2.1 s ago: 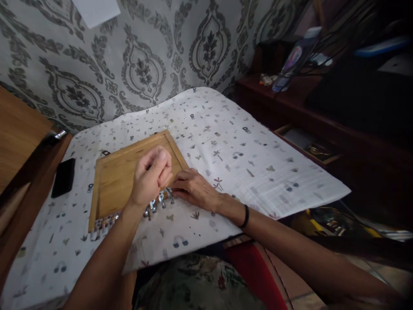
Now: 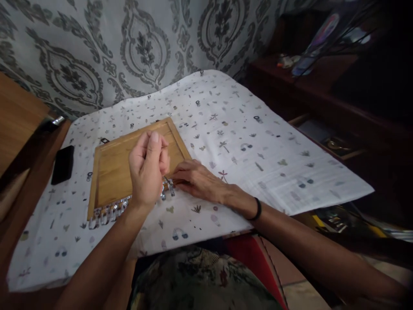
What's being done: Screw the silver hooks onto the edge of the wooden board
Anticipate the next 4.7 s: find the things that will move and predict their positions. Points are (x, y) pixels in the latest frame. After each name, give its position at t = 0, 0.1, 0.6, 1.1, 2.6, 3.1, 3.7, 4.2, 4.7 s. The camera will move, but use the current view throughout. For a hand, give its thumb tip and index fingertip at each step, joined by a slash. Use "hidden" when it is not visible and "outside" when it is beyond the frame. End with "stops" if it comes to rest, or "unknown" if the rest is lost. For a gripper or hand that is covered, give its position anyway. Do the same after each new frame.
yellow and black screwdriver: (160, 174) (159, 174) (156, 171) (175, 177) (160, 175) (174, 175) (167, 174) (177, 177) (170, 170)
left hand: (162, 125)/(165, 149) (165, 125)/(165, 149) (159, 131)/(159, 150) (179, 133)/(168, 158) (170, 141)/(164, 152) (169, 126)/(167, 155) (163, 134)/(163, 148) (174, 128)/(170, 159) (169, 133)/(168, 148)
right hand: (174, 184)/(171, 183) (173, 183)/(171, 184) (172, 185)/(168, 182) (171, 186)/(167, 183) (160, 179)/(160, 186) (171, 183)/(172, 185) (170, 186)/(171, 184) stops

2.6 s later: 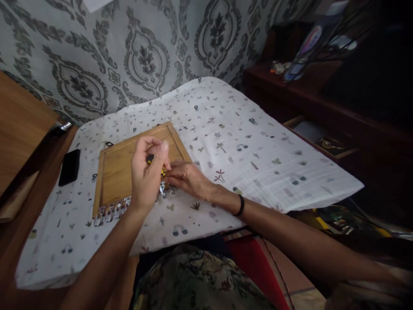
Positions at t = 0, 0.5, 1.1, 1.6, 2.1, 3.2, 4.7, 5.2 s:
yellow and black screwdriver: (160, 171) (173, 170) (166, 170) (175, 172) (169, 166) (170, 174) (165, 170) (180, 171)
left hand: (168, 140)/(164, 150) (167, 127)/(166, 153) (162, 133)/(163, 147) (172, 128)/(169, 156) (167, 133)/(168, 147) (155, 129)/(160, 153) (159, 134)/(165, 148) (183, 134)/(172, 158)
right hand: (161, 178)/(161, 185) (172, 182)/(172, 184) stops

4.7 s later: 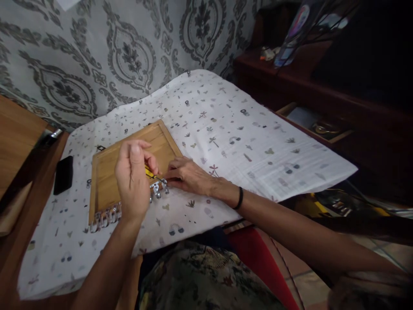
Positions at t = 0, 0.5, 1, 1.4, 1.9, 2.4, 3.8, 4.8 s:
yellow and black screwdriver: (150, 173) (164, 173) (160, 176) (157, 175) (154, 173) (151, 172) hidden (153, 172)
left hand: (138, 136)/(150, 150) (163, 135)/(158, 160) (138, 136)/(150, 157) (157, 135)/(154, 159) (144, 134)/(153, 157) (143, 135)/(150, 153) (157, 136)/(160, 162) (147, 134)/(152, 152)

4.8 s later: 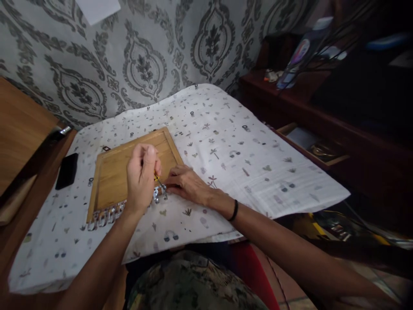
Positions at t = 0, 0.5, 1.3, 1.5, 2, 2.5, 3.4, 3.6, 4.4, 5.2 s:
yellow and black screwdriver: (156, 178) hidden hidden hidden hidden (152, 176) (150, 178) (153, 178) (164, 177) hidden
left hand: (154, 144)/(156, 159) (162, 141)/(164, 167) (166, 143)/(161, 166) (158, 142)/(157, 164) (156, 143)/(159, 166) (150, 144)/(153, 158) (150, 145)/(153, 160) (160, 141)/(159, 165) (152, 145)/(155, 169) (152, 148)/(156, 172)

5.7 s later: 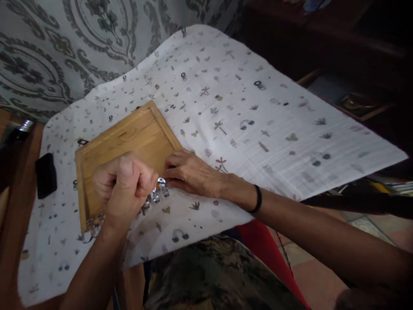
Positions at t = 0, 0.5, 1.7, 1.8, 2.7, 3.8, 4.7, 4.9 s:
yellow and black screwdriver: hidden (102, 186) (153, 182) (152, 183) hidden (126, 181) (135, 168) (154, 178)
left hand: (129, 155)/(141, 198) outside/(49, 192) (132, 151)/(134, 192) (127, 148)/(128, 187) (131, 166)/(138, 171) (118, 155)/(118, 158) (123, 134)/(132, 141) (122, 141)/(132, 161)

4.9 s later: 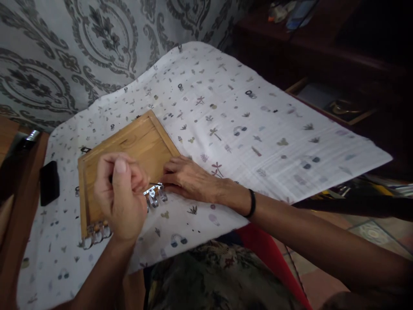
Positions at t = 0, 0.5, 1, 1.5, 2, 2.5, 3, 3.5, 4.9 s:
yellow and black screwdriver: (150, 183) (154, 181) (127, 186) (133, 183) (140, 191) (148, 200) (156, 188) (158, 192) (154, 194)
left hand: (122, 149)/(131, 167) (131, 141)/(130, 166) (117, 153)/(124, 178) (128, 153)/(133, 174) (135, 164)/(141, 177) (117, 155)/(130, 173) (117, 135)/(138, 166) (120, 152)/(133, 181) (134, 162)/(141, 198)
right hand: (162, 189)/(162, 187) (162, 188)/(162, 187) (161, 189)/(162, 187) (161, 189)/(162, 187) (152, 190)/(153, 193) (148, 190)/(157, 194) (163, 188)/(168, 188) (163, 187)/(167, 189) (162, 189)/(163, 190)

